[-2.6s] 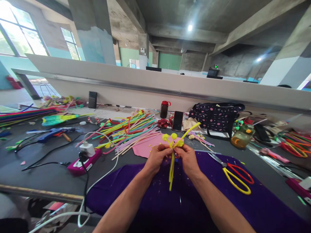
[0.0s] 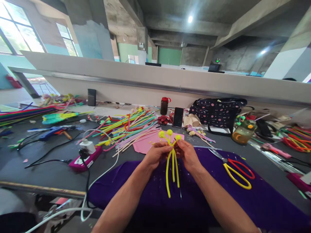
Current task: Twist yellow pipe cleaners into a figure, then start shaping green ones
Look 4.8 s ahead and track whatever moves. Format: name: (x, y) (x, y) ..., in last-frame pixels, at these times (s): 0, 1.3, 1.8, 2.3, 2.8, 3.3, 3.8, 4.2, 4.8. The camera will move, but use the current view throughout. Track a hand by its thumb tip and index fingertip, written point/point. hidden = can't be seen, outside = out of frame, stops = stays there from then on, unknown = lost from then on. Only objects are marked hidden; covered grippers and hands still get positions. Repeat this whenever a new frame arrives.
left hand: (173, 148)/(173, 149) (170, 146)/(170, 146) (170, 145)/(170, 146) (170, 145)/(171, 147) (167, 144)/(167, 144) stops
right hand: (177, 142)/(175, 145) (170, 148)/(170, 149) (169, 148)/(168, 154) (169, 149)/(167, 154) (168, 150)/(168, 158) (167, 151)/(166, 157) (167, 150)/(168, 157) (168, 149)/(166, 154) (171, 147)/(167, 152)

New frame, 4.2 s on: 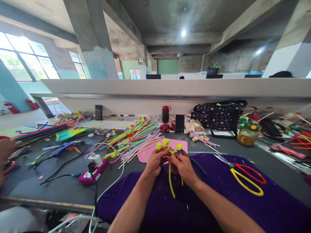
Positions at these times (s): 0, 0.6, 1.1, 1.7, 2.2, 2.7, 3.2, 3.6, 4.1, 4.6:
yellow pipe cleaner figure with three knotted balls: (171, 153) (173, 154) (174, 153) (174, 152) (174, 152) (179, 153) (175, 178) (177, 168) (176, 161) (183, 168)
left hand: (169, 150)/(170, 149) (170, 151)/(171, 151) (172, 150)/(173, 154) (174, 151)/(175, 154) (174, 153)/(176, 153) (177, 167)/(179, 153) (179, 168)/(177, 169) (177, 169)/(180, 163) (178, 166)/(179, 157) (160, 148)/(178, 159)
right hand: (171, 157)/(170, 162) (173, 155)/(170, 160) (175, 152)/(171, 157) (173, 153)/(171, 160) (172, 154)/(171, 162) (179, 154)/(181, 163) (177, 180)/(179, 189) (180, 169)/(183, 177) (177, 162)/(178, 171) (183, 170)/(183, 178)

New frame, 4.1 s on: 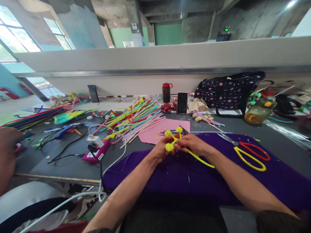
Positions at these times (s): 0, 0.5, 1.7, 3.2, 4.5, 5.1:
yellow pipe cleaner figure with three knotted balls: (176, 142) (184, 148) (179, 158) (176, 142) (177, 141) (175, 141)
left hand: (179, 146)/(180, 137) (159, 129)/(178, 139) (182, 156)/(180, 153) (177, 142)/(176, 146) (177, 145)/(177, 145) (175, 142)/(174, 144)
right hand: (178, 142)/(178, 150) (185, 150)/(183, 157) (183, 162)/(188, 159) (177, 140)/(177, 140) (180, 136)/(180, 138) (178, 140)/(177, 140)

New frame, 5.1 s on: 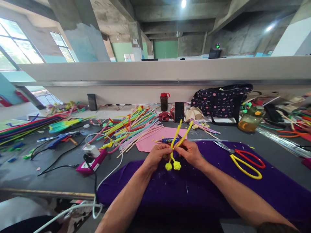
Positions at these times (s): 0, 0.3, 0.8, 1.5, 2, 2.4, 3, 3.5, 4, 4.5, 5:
yellow pipe cleaner figure with three knotted balls: (173, 150) (174, 154) (176, 154) (171, 151) (172, 153) (173, 155) (177, 155) (173, 151) (173, 151) (174, 149) (174, 149)
left hand: (173, 150)/(172, 153) (175, 156)/(173, 159) (176, 158)/(175, 160) (172, 150)/(171, 153) (172, 154)/(170, 156) (174, 156)/(174, 157) (172, 146)/(175, 157) (173, 151)/(172, 154) (173, 152)/(172, 154) (175, 151)/(173, 154) (175, 153)/(175, 154)
right hand: (176, 148)/(175, 148) (177, 153)/(172, 153) (177, 151)/(179, 155) (179, 154)/(175, 149) (175, 153)/(170, 151) (175, 151)/(177, 155) (177, 152)/(179, 156) (177, 146)/(174, 151) (176, 152)/(173, 150) (176, 150)/(176, 150) (175, 149)/(177, 151)

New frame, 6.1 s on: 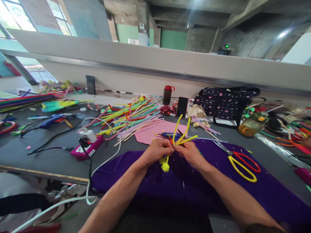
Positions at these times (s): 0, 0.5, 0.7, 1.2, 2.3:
yellow pipe cleaner figure with three knotted balls: (173, 146) (177, 147) (178, 147) (177, 149) (179, 144)
left hand: (174, 151)/(171, 153) (172, 139)/(174, 148) (171, 138)/(175, 145) (175, 146)/(174, 150) (174, 148)/(178, 147)
right hand: (174, 147)/(176, 151) (178, 146)/(178, 149) (179, 145)/(178, 147) (178, 148)/(177, 149) (183, 142)/(181, 141)

